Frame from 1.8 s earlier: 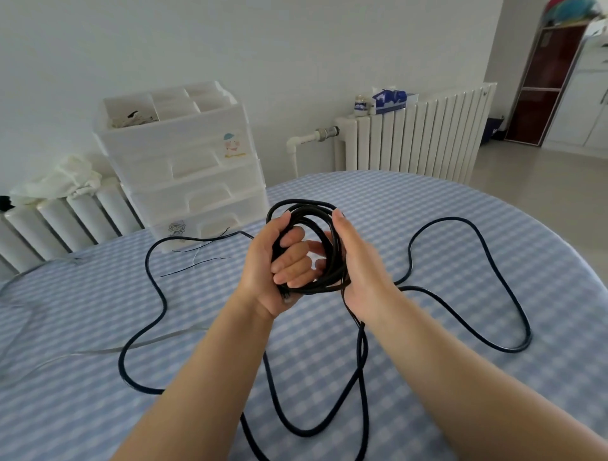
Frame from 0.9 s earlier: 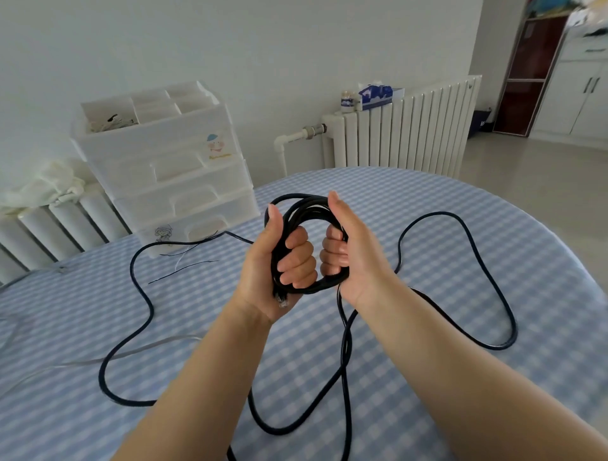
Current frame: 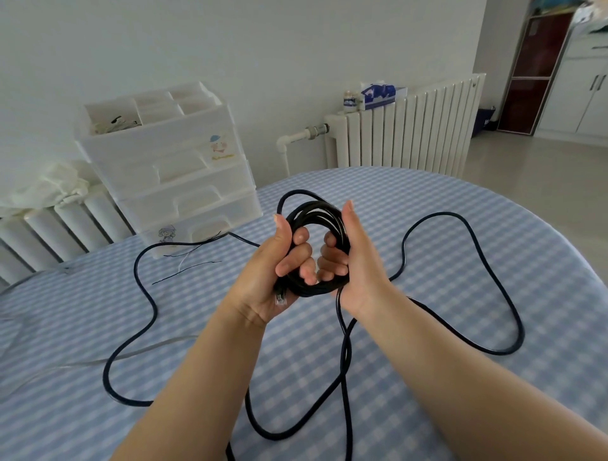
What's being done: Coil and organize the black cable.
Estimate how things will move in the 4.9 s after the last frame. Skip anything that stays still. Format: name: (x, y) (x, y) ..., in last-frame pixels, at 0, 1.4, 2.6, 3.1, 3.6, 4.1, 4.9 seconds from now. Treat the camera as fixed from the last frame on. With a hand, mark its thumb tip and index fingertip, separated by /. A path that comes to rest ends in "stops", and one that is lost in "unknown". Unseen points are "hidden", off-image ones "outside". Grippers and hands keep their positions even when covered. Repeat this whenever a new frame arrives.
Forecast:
long black cable: (313, 247) (237, 216) (309, 279) (308, 278) (323, 279) (302, 242) (249, 217)
left hand: (281, 214)/(302, 241) (221, 205)/(252, 232) (314, 274)/(306, 270) (315, 265)/(310, 275) (323, 248)/(321, 270) (266, 204)/(277, 235) (203, 193)/(224, 219)
right hand: (344, 201)/(327, 243) (318, 296)/(300, 287) (303, 254)/(307, 229) (307, 248)/(306, 267) (310, 216)/(336, 258) (325, 213)/(295, 242) (294, 258)/(290, 264)

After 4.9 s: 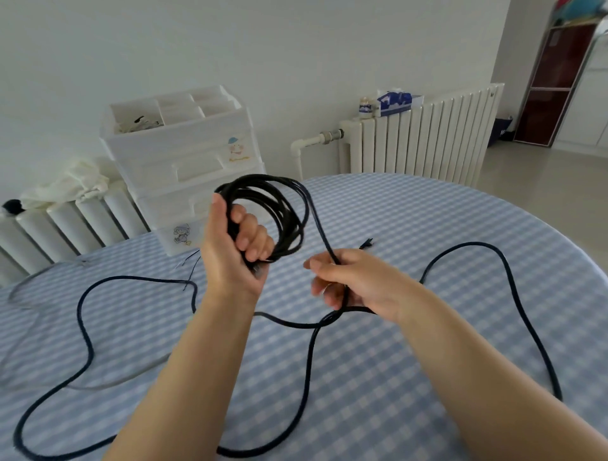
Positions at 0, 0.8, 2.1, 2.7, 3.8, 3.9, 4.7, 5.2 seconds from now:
long black cable: (266, 219) (260, 217) (292, 249) (300, 261) (288, 235) (287, 236) (283, 236) (292, 223)
left hand: (223, 194)/(242, 220) (240, 196)/(274, 229) (310, 227)/(298, 261) (297, 237)/(278, 250) (266, 217)/(258, 236) (265, 217)/(259, 235) (265, 206)/(265, 234) (243, 182)/(257, 215)
right hand: (309, 261)/(303, 267) (315, 278)/(304, 277) (308, 256)/(316, 262) (392, 210)/(396, 220) (290, 276)/(318, 220) (286, 271)/(324, 216) (310, 249)/(309, 253) (322, 249)/(311, 263)

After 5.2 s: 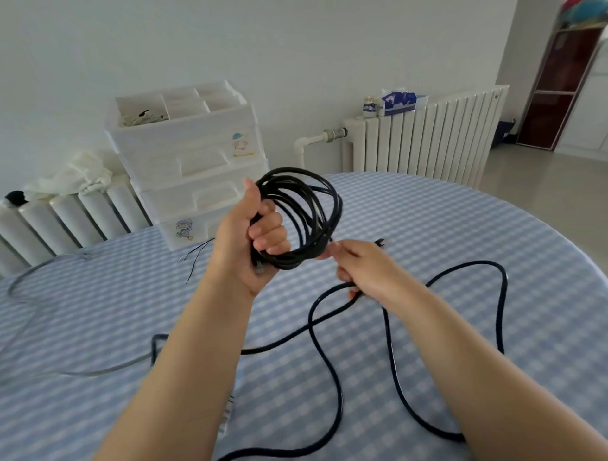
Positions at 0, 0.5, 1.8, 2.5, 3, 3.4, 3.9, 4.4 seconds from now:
long black cable: (296, 219) (235, 206) (313, 266) (321, 272) (329, 258) (328, 257) (300, 259) (298, 236)
left hand: (249, 177)/(262, 209) (182, 188)/(208, 217) (280, 208)/(303, 270) (336, 254)/(324, 270) (309, 215)/(302, 250) (305, 207)/(299, 251) (280, 203)/(272, 248) (252, 192)/(270, 229)
right hand: (325, 245)/(314, 259) (305, 252)/(299, 259) (290, 264)/(302, 278) (315, 237)/(333, 250) (326, 251)/(321, 244) (328, 238)/(329, 241) (360, 210)/(355, 231) (332, 234)/(328, 236)

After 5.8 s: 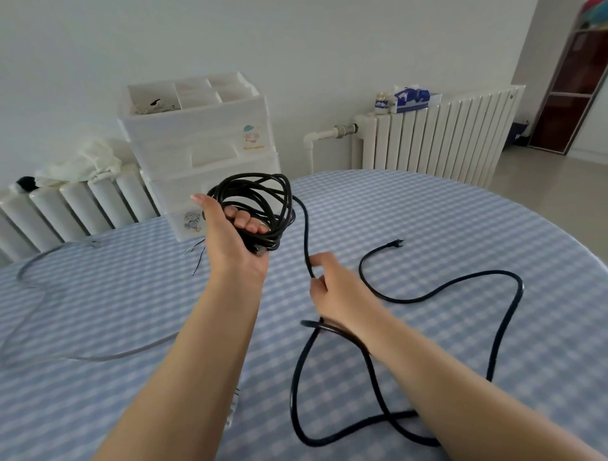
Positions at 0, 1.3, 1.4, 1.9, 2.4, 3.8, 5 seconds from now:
long black cable: (254, 212) (339, 273) (338, 273) (320, 261) (311, 250) (299, 225) (343, 250)
left hand: (198, 187)/(232, 216) (328, 225)/(326, 280) (351, 247)/(331, 279) (322, 222)/(311, 254) (310, 210)/(290, 252) (280, 184)/(279, 218) (341, 212)/(325, 243)
right hand: (312, 277)/(306, 259) (332, 260)/(319, 284) (331, 254)/(323, 283) (344, 266)/(329, 246) (377, 221)/(363, 229) (355, 218)/(333, 229) (384, 199)/(347, 239)

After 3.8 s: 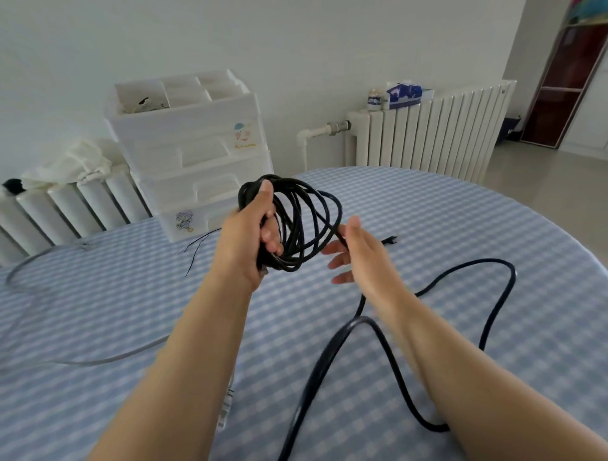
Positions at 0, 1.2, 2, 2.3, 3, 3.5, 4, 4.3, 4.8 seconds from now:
long black cable: (290, 223) (334, 248) (298, 223) (250, 219) (312, 243) (332, 276) (340, 279) stops
left hand: (270, 182)/(270, 216) (332, 209)/(316, 241) (246, 176)/(271, 217) (186, 188)/(236, 217) (318, 208)/(312, 263) (321, 212)/(331, 273) (356, 260)/(327, 274) (338, 258)/(321, 268) (334, 228)/(331, 257)
right hand: (346, 215)/(326, 227) (375, 195)/(339, 236) (321, 229)/(322, 230) (308, 312)/(314, 258) (295, 293)/(300, 297) (321, 254)/(338, 236) (339, 242)/(340, 231) (341, 224)/(331, 232) (340, 218)/(328, 236)

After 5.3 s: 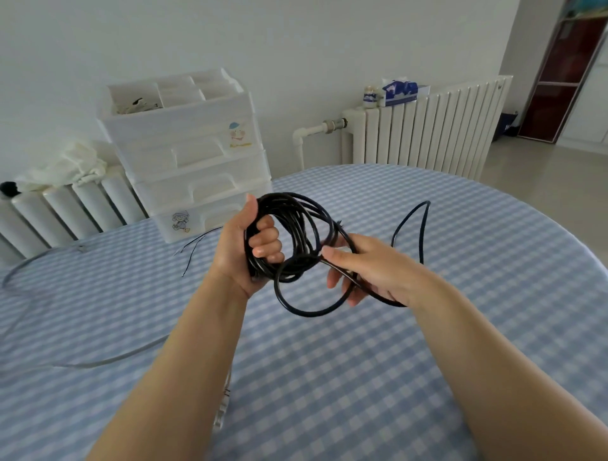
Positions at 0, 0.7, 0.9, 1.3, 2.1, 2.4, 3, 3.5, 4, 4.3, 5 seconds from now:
long black cable: (293, 239) (279, 225) (280, 228) (280, 212) (276, 227) (325, 260) (343, 273) (341, 261) (283, 222) (251, 221) (326, 276)
left hand: (253, 193)/(260, 227) (229, 192)/(252, 218) (237, 195)/(263, 222) (226, 177)/(249, 208) (269, 193)/(278, 232) (299, 206)/(326, 254) (353, 237)/(335, 269) (310, 199)/(329, 246) (249, 196)/(255, 212) (222, 195)/(232, 216) (306, 205)/(319, 282)
right hand: (323, 250)/(318, 250) (318, 274)/(309, 263) (314, 287)/(315, 293) (337, 272)/(316, 268) (295, 300)/(291, 300) (343, 206)/(324, 235) (375, 210)/(369, 217) (375, 201)/(368, 229) (330, 245)/(330, 264) (315, 286)/(285, 260) (296, 270)/(329, 247)

